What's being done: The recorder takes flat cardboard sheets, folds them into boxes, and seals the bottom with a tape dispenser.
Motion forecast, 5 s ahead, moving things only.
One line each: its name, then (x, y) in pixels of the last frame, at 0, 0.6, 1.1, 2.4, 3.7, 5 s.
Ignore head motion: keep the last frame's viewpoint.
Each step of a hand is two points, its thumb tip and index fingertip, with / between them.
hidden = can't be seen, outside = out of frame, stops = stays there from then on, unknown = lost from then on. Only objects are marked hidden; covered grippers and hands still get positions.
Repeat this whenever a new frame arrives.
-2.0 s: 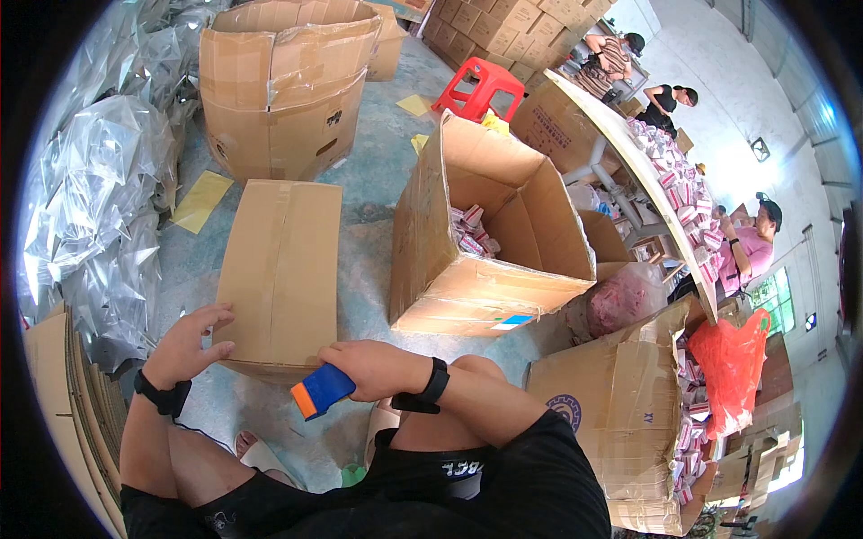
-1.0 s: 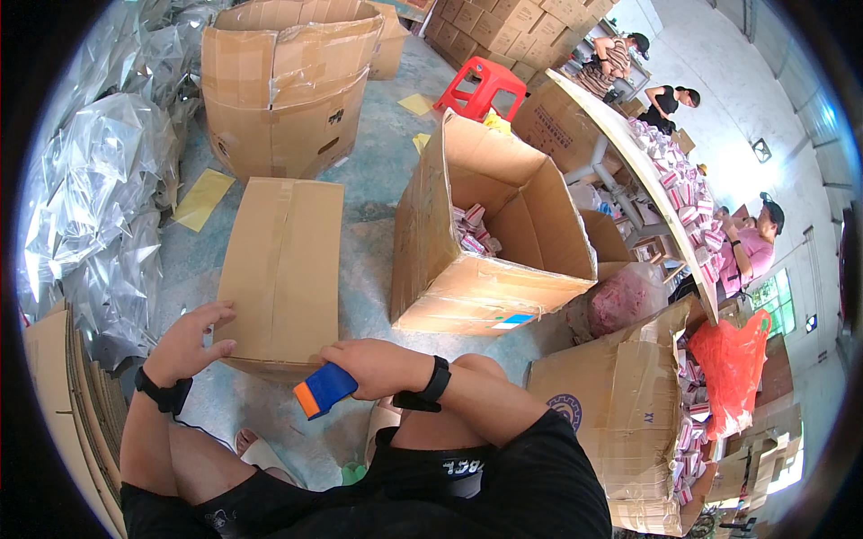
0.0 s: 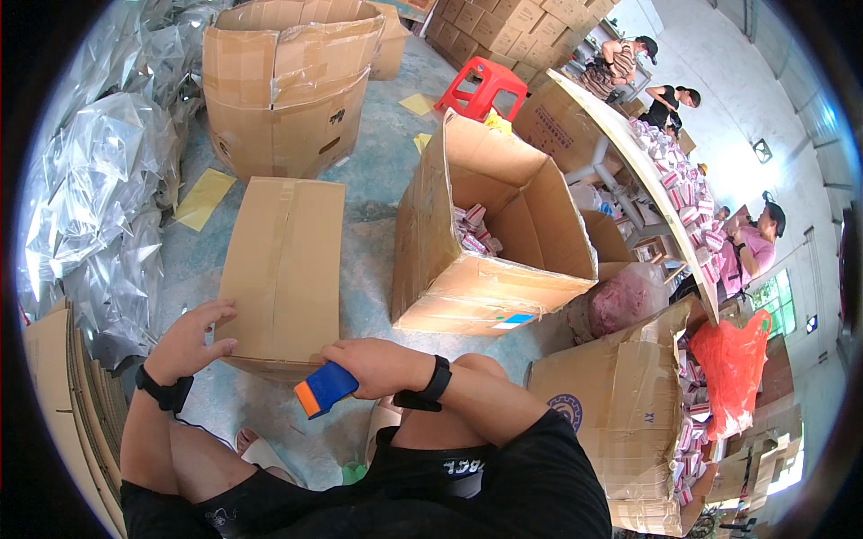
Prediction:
blue and orange tape dispenser: (328, 389) (333, 389) (292, 357) (286, 357) (351, 368) (385, 358)
left hand: (232, 348)/(231, 315) (232, 350)/(229, 316) (225, 344)/(253, 349) (232, 345)/(238, 353) (212, 354)/(222, 361) (215, 339)/(217, 344)
right hand: (348, 392)/(326, 365) (355, 398)/(333, 365) (320, 368)/(300, 326) (314, 378)/(295, 329) (397, 380)/(346, 363) (404, 371)/(379, 348)

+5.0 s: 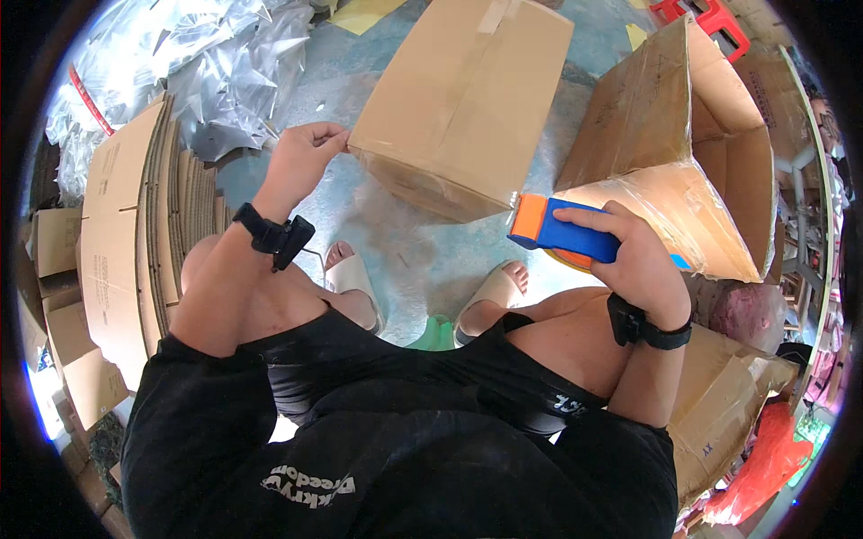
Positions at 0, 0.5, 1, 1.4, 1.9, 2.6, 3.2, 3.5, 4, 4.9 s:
blue and orange tape dispenser: (564, 229) (561, 232) (587, 240) (590, 239) (545, 221) (418, 224) (392, 171) (426, 102) (490, 73) (537, 198)
taped cardboard box: (462, 105) (462, 105) (470, 111) (472, 100) (474, 87) (452, 68) (453, 39) (432, 47) (417, 70) (389, 111)
left hand: (349, 133)/(350, 141) (397, 148)/(399, 96) (404, 141)/(415, 96) (408, 143)/(419, 97) (397, 136)/(395, 85) (318, 86)/(314, 73) (363, 116)/(363, 74) (300, 101)/(310, 72) (281, 104)/(296, 86) (278, 100)/(292, 91)
right hand: (577, 255)/(565, 213) (595, 261)/(564, 213) (626, 281)/(591, 227) (625, 276)/(593, 227) (551, 245)/(540, 209) (430, 218)/(440, 206) (416, 180)/(409, 155) (444, 125)/(447, 84) (515, 86)/(532, 60) (554, 196)/(543, 180)

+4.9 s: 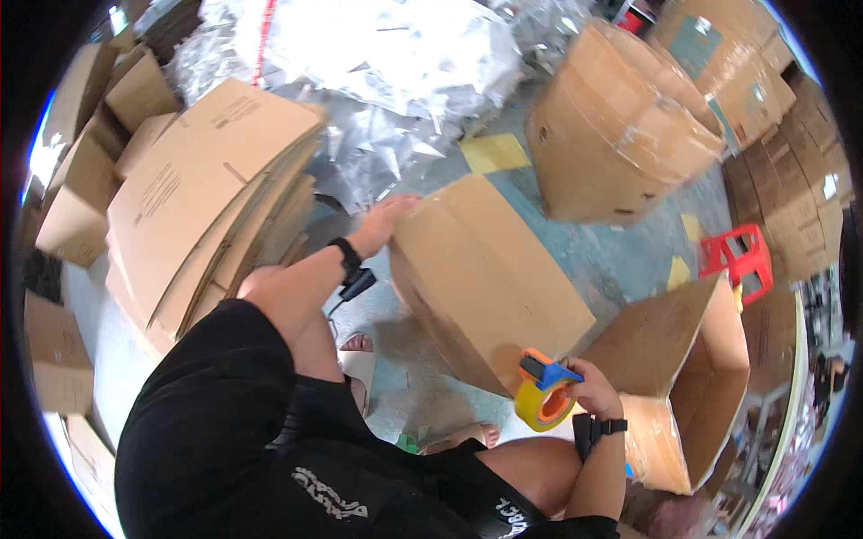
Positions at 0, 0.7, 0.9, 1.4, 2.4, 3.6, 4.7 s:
blue and orange tape dispenser: (546, 388) (592, 442) (626, 483) (470, 315) (544, 339) (542, 342) (557, 331)
taped cardboard box: (488, 280) hidden (629, 68) (166, 80) (99, 189) hidden hidden
printed foldable cardboard box: (196, 182) (196, 182) (196, 182) (196, 182) (196, 182) (196, 182) (181, 139)
left hand: (411, 206)/(422, 204) (494, 470)/(698, 121) unknown
right hand: (560, 391)/(557, 377) (600, 401)/(608, 365) (570, 424)/(564, 337) (489, 335)/(493, 287) (557, 354)/(566, 326) (550, 357)/(563, 332) (561, 347)/(578, 332)

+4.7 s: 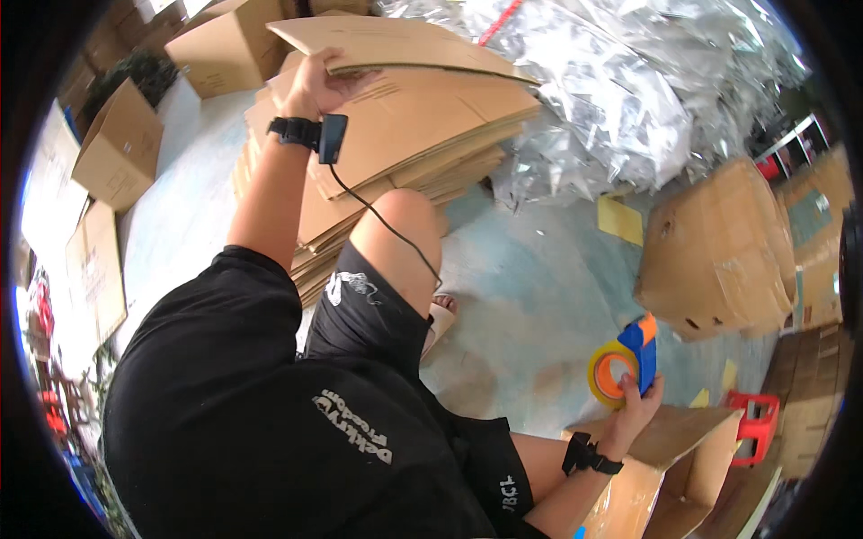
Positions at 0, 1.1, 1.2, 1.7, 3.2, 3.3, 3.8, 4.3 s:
blue and orange tape dispenser: (627, 362) (638, 361) (638, 361) (654, 364) (689, 427) (693, 419) (679, 385) (698, 381)
printed foldable cardboard box: (398, 47) (708, 162) (716, 182) (663, 122) (643, 347) (643, 344) (626, 326) (606, 309)
left hand: (340, 53)/(358, 59) (448, 135)/(476, 111) (411, 109)/(454, 85) (369, 92)/(394, 65) (570, 274)/(570, 261) (565, 264)/(569, 251) (592, 279)/(599, 263) (582, 260)/(590, 254)
right hand: (625, 376)/(640, 371) (635, 374)/(648, 374) (634, 372)/(648, 373) (654, 377)/(661, 376) (690, 442)/(692, 430) (696, 436)/(698, 425) (688, 403)/(689, 384) (696, 395)/(702, 378)

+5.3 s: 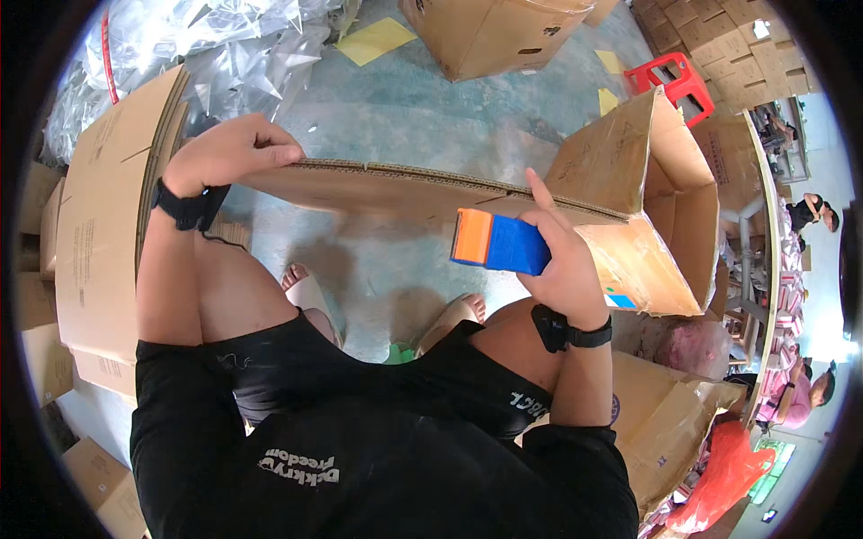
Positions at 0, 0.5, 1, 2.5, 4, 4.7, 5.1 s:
blue and orange tape dispenser: (502, 243) (502, 253) (530, 249) (607, 308) (514, 225) (509, 247) (485, 245)
printed foldable cardboard box: (425, 193) (436, 152) (447, 137) (440, 191) (448, 195) stops
left hand: (297, 158)/(287, 160) (308, 97)/(300, 91) (295, 92)/(294, 72) (300, 126)/(290, 144) (305, 182)/(322, 171) (292, 261)/(301, 213) (322, 261)/(333, 211)
right hand: (521, 254)/(525, 226) (520, 267)/(525, 233) (538, 262)/(537, 221) (623, 293)/(600, 264) (539, 240)/(497, 202) (520, 252)/(507, 229) (503, 251)/(496, 223)

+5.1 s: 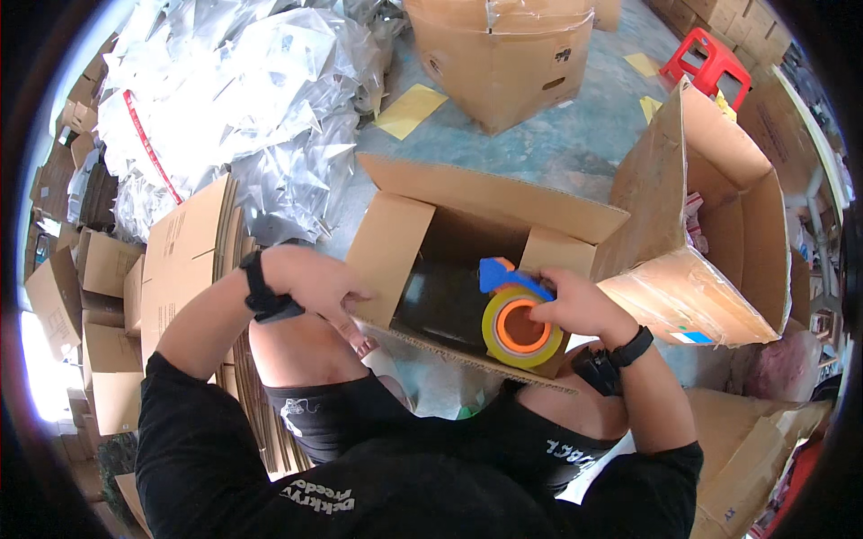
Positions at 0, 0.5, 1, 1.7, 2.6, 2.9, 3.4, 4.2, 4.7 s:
blue and orange tape dispenser: (520, 313) (627, 224) (625, 246) (564, 289) (472, 262) (472, 259) (444, 259) (412, 249) (472, 257)
printed foldable cardboard box: (475, 272) (473, 260) (473, 265) (456, 272) (444, 272) (434, 275) (434, 275) (446, 285) (450, 284)
left hand: (353, 348)/(370, 298) (405, 284)/(351, 226) (423, 252)/(360, 196) (388, 213)/(374, 213) (381, 215)/(388, 204) (400, 231)/(402, 221) (414, 224)/(429, 237) (368, 226)/(367, 235) (392, 220)/(375, 237)
right hand: (536, 317)/(533, 286) (638, 246)/(645, 206) (627, 270)/(622, 243) (576, 302)/(567, 264) (490, 289)/(470, 219) (480, 291)/(464, 235) (463, 296)/(432, 244) (428, 264)/(415, 238) (510, 280)/(469, 250)

